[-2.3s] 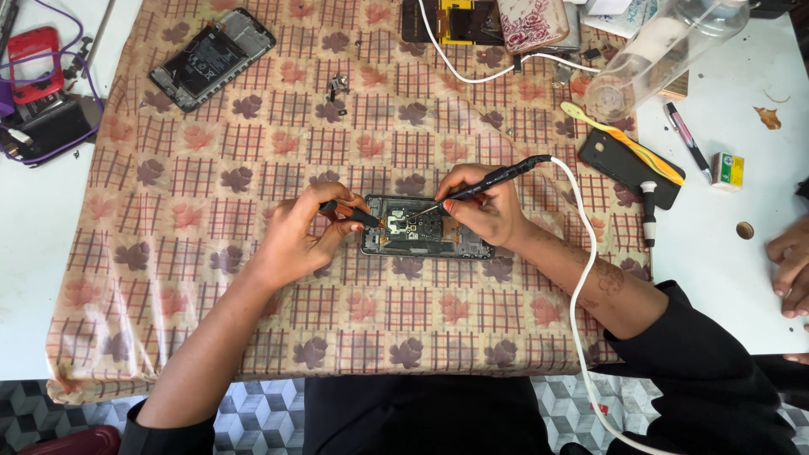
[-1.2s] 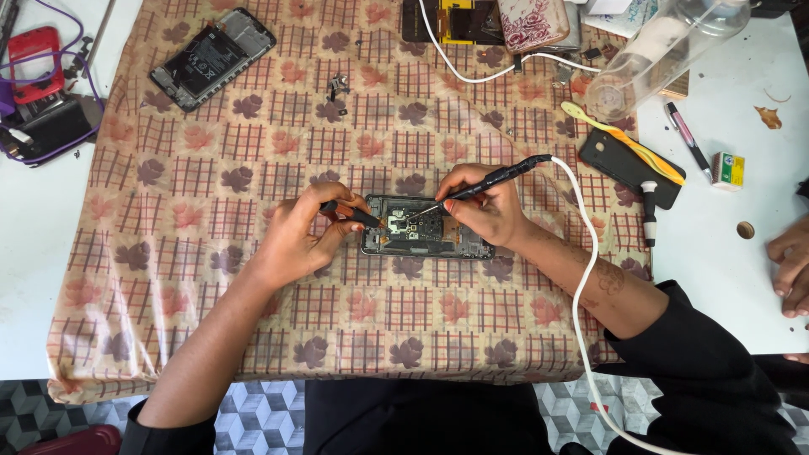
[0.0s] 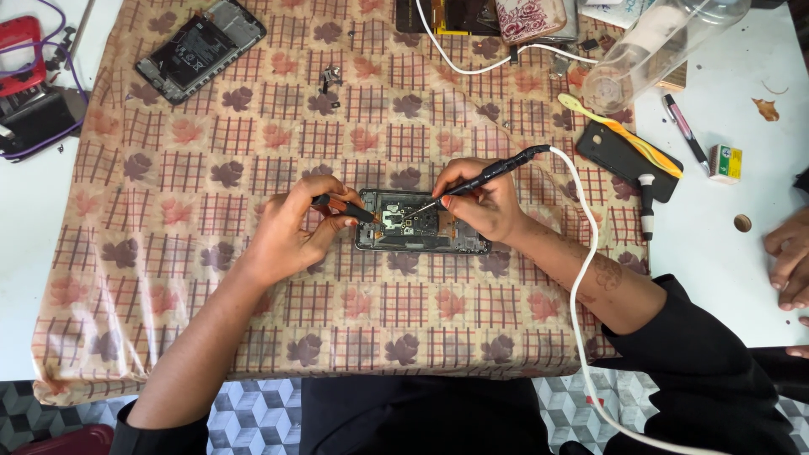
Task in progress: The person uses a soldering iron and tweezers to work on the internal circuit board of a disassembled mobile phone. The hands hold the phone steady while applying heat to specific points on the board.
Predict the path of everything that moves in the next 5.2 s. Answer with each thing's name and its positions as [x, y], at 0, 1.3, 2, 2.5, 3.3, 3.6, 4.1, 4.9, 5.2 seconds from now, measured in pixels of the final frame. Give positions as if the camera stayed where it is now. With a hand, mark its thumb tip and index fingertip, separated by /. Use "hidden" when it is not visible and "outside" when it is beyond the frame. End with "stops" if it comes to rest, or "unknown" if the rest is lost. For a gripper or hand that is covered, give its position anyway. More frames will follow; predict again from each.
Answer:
black soldering iron with white cord: [489, 173] [489, 174] [490, 173] [491, 175] [491, 176] [491, 176] [493, 177] [493, 178] [482, 202]
right hand: [446, 200]/[440, 194] [448, 198]/[440, 193] [448, 199]/[441, 194] [449, 200]/[441, 194] [450, 200]/[442, 194] [449, 201]/[443, 195] [452, 201]/[445, 196] [441, 197]/[441, 195] [430, 216]/[430, 207]

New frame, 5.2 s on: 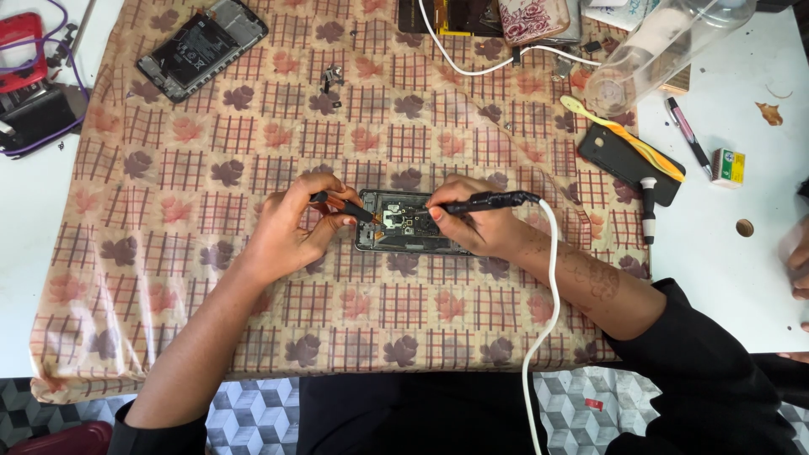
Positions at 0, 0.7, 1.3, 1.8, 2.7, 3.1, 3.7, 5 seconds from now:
black soldering iron with white cord: [484, 202] [482, 221] [484, 221] [490, 217] [493, 214] [491, 214] [481, 217] [481, 218]
right hand: [432, 215]/[432, 207] [432, 225]/[435, 217] [433, 224]/[435, 216] [440, 222]/[444, 218] [445, 213]/[448, 213] [438, 216]/[438, 209] [431, 223]/[431, 214] [432, 221]/[432, 213]

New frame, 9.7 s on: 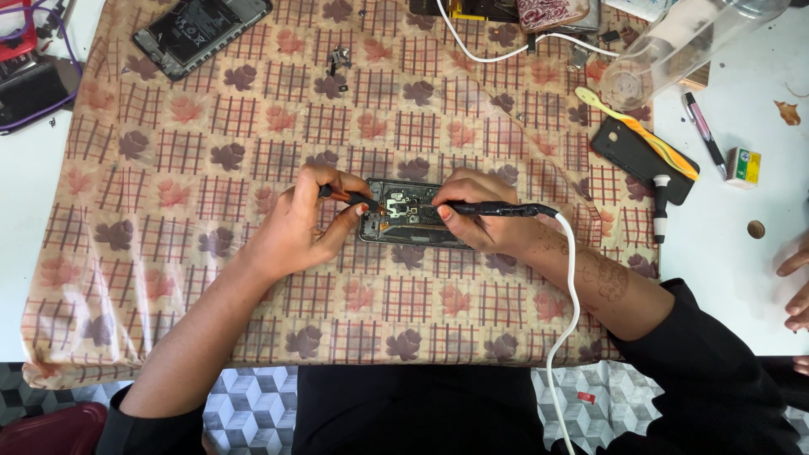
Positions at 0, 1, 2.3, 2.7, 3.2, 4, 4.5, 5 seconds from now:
black soldering iron with white cord: [494, 209] [497, 209] [497, 208] [496, 205] [504, 193] stops

